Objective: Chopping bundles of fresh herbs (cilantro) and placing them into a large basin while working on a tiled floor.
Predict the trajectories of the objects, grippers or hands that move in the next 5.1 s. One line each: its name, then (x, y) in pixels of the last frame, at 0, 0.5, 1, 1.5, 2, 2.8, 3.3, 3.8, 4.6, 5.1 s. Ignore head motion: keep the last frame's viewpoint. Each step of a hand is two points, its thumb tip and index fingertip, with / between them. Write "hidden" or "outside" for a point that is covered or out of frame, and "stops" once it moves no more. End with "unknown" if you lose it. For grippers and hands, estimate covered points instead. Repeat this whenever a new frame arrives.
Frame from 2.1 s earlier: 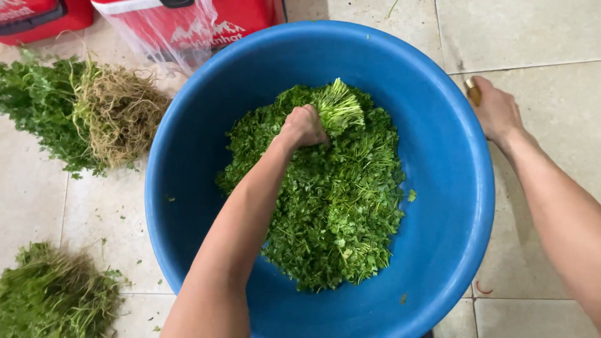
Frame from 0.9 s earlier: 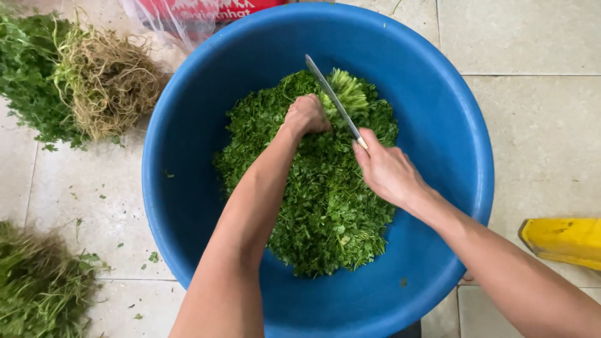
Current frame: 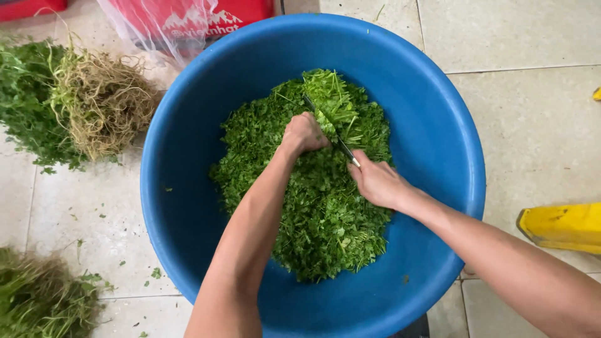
knife with wooden handle: (340, 143) (396, 47) (394, 45) (397, 51) (397, 51) (397, 51) (397, 51) (389, 56) (318, 139) (329, 150)
bunch of cilantro without roots: (318, 130) (249, 152) (263, 152) (307, 158) (310, 186) (313, 181) (300, 190) (295, 120) (301, 123) (305, 124)
left hand: (326, 141)/(311, 133) (274, 162)/(267, 141) (293, 166)/(281, 139) (337, 172)/(254, 90) (298, 146)/(309, 117) (336, 206)/(340, 197) (319, 193)/(324, 196) (298, 131)/(291, 136) (302, 139)/(293, 138) (304, 138)/(296, 139)
right hand: (356, 172)/(358, 164) (406, 82)/(403, 56) (375, 86)/(382, 40) (282, 187)/(289, 83) (297, 158)/(288, 94) (290, 171)/(276, 124) (283, 157)/(279, 121) (407, 85)/(406, 49) (335, 167)/(335, 147) (341, 173)/(337, 161)

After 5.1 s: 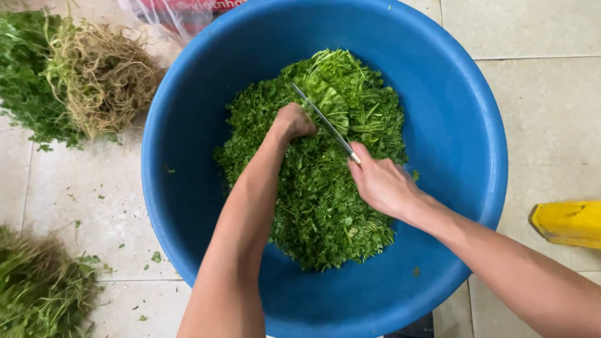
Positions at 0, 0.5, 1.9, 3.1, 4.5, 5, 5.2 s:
knife with wooden handle: (340, 140) (333, 143) (414, 41) (406, 40) (339, 113) (366, 133) (388, 107)
bunch of cilantro without roots: (312, 111) (300, 107) (328, 149) (304, 81) (310, 88) (256, 93) (275, 141)
left hand: (310, 126)/(302, 127) (305, 135)/(295, 135) (344, 168)/(325, 129) (317, 105)/(305, 107) (309, 107)/(301, 111) (276, 123)/(269, 115) (287, 191)/(281, 127)
right hand: (352, 165)/(348, 152) (345, 174)/(344, 158) (301, 146)/(306, 104) (417, 76)/(430, 30) (350, 148)/(351, 127) (372, 161)/(373, 138) (391, 153)/(392, 123)

